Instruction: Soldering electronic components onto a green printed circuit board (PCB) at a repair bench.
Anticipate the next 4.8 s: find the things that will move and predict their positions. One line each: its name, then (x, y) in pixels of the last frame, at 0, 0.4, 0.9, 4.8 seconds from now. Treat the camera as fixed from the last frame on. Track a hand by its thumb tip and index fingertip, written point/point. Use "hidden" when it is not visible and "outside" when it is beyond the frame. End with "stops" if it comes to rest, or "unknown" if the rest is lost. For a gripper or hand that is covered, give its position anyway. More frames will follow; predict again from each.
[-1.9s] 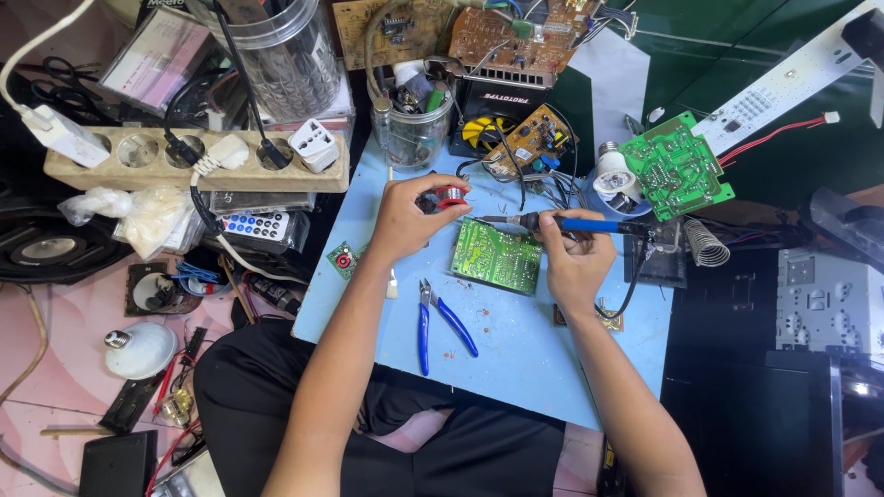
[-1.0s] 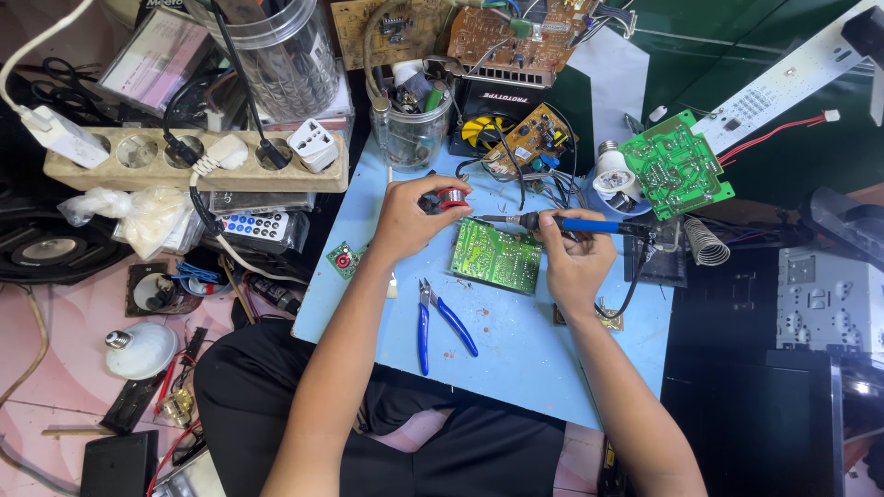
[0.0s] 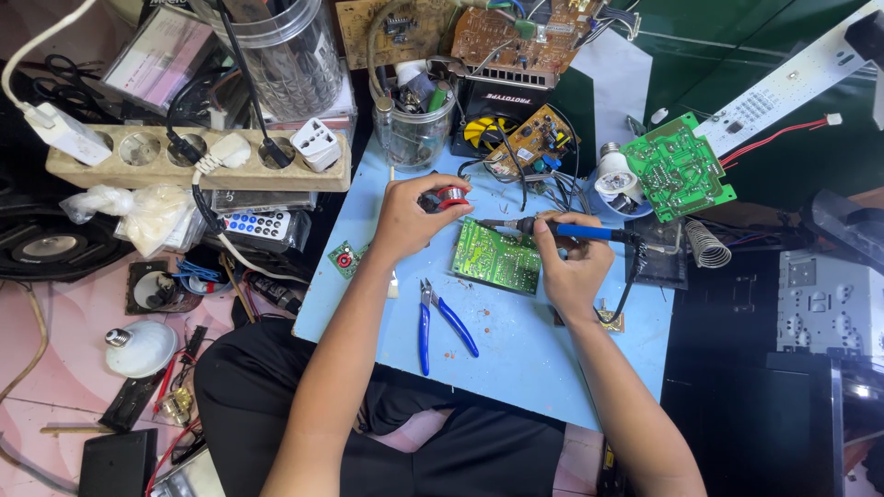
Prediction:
red spool of solder wire: (452, 196) (452, 195) (451, 196) (383, 228)
left hand: (468, 209)/(468, 184) (468, 209)/(469, 184) (468, 208)/(470, 183) outside
right hand: (536, 221)/(553, 221) (538, 220)/(554, 221) (538, 220)/(553, 220) (561, 218)/(576, 217)

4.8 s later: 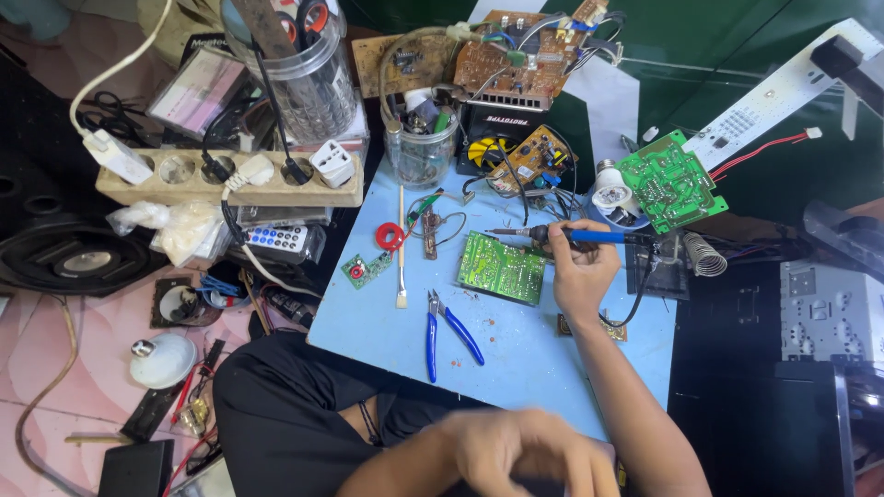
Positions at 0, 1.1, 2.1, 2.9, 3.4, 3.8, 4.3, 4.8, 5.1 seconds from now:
blue-handled soldering iron: (564, 235) (571, 235) (565, 235) (561, 236) (561, 235) (562, 236) (565, 235) (543, 282) (531, 268)
red spool of solder wire: (389, 236) (393, 243) (436, 199) (448, 212) (450, 205) (457, 212) (463, 233) (444, 220) (457, 228)
left hand: outside (414, 242)/(400, 244) (443, 208)/(434, 208) (444, 216)/(432, 216) (441, 222)/(439, 216) (454, 233)/(452, 224) (451, 225)/(454, 217) (428, 208)/(429, 207) (458, 219)/(456, 217)
right hand: (555, 227)/(569, 226) (563, 227)/(575, 227) (556, 228)/(568, 227) (554, 228)/(566, 227) (550, 227)/(564, 227) (551, 227)/(566, 227) (552, 227)/(566, 226) (520, 265)/(522, 267) (515, 267)/(502, 267)

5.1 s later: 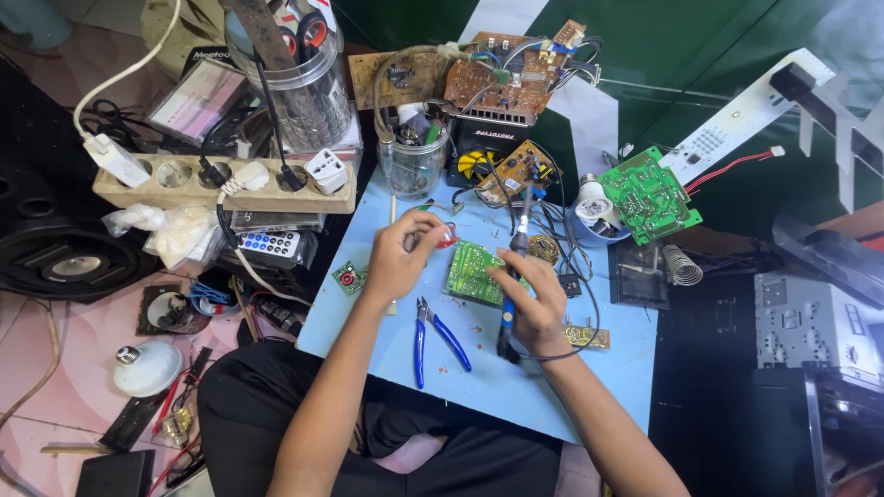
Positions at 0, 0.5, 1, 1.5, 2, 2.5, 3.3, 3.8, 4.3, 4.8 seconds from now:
blue-handled soldering iron: (515, 273) (523, 260) (525, 260) (528, 261) (523, 259) (524, 257) (519, 262) (522, 261) (531, 256) (531, 253)
red spool of solder wire: (445, 236) (486, 275) (489, 277) (489, 255) (487, 272) (488, 268) (482, 270) (479, 268) (490, 258) (495, 254)
left hand: (446, 228)/(444, 226) (486, 250)/(484, 251) (481, 278)/(482, 278) (485, 248)/(481, 247) (489, 256)/(484, 253) (490, 249)/(485, 248) (486, 241)/(481, 238) (483, 236)/(477, 234) (491, 236)/(484, 239) (496, 240)/(492, 242)
right hand: (499, 273)/(487, 273) (483, 278)/(492, 255) (492, 274)/(493, 251) (484, 275)/(505, 245) (482, 281)/(497, 254) (486, 278)/(500, 253) (484, 276)/(492, 256) (481, 280)/(490, 258) (492, 266)/(501, 262) (492, 267)/(504, 262)

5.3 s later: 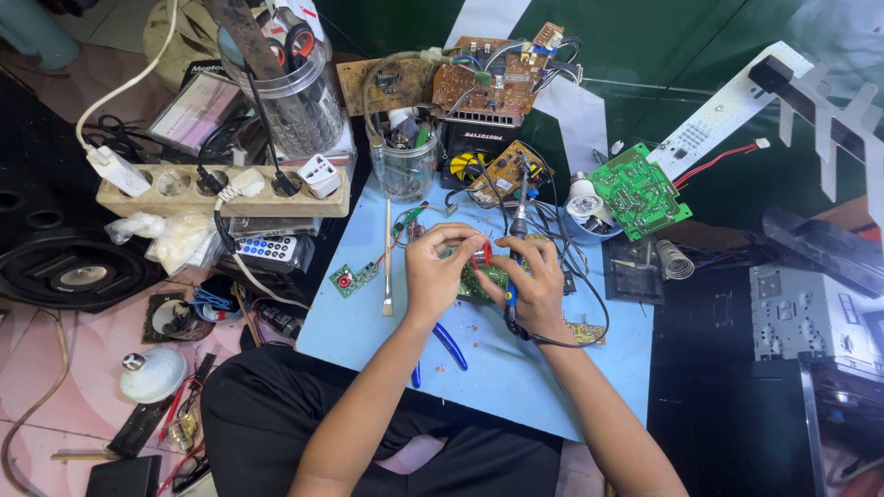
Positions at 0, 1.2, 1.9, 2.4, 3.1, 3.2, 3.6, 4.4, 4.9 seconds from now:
left hand: (481, 235)/(474, 234) (473, 236)/(470, 235) (460, 217)/(455, 219) (487, 246)/(486, 238) (484, 243)/(486, 227) (484, 244)/(479, 217) (487, 250)/(482, 231) (487, 243)/(472, 234) (487, 243)/(478, 232)
right hand: (480, 264)/(492, 262) (479, 267)/(488, 258) (484, 267)/(489, 260) (487, 263)/(496, 256) (489, 257)/(495, 241) (484, 262)/(497, 244) (492, 255)/(491, 248) (490, 258)/(491, 257) (483, 260)/(488, 257)

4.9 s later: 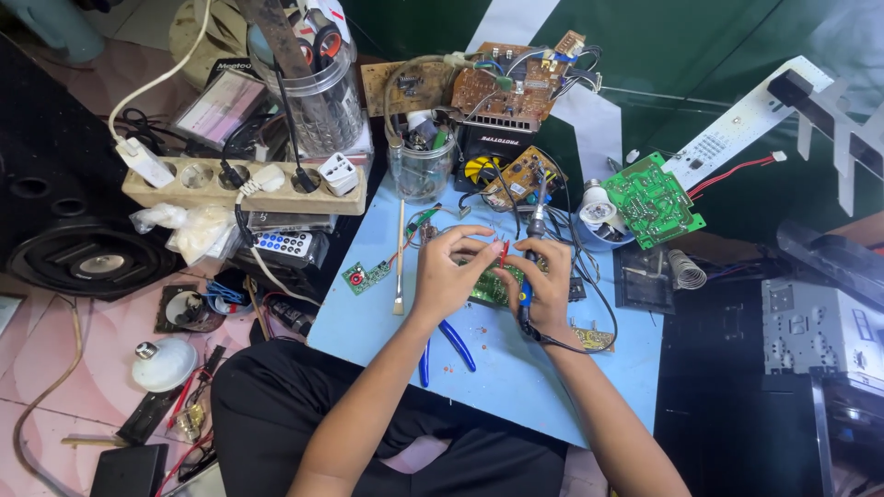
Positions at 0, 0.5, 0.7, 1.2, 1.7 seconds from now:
left hand: (502, 245)/(493, 234) (503, 251)/(502, 238) (497, 250)/(494, 244) (484, 240)/(486, 243) (482, 229)/(483, 237)

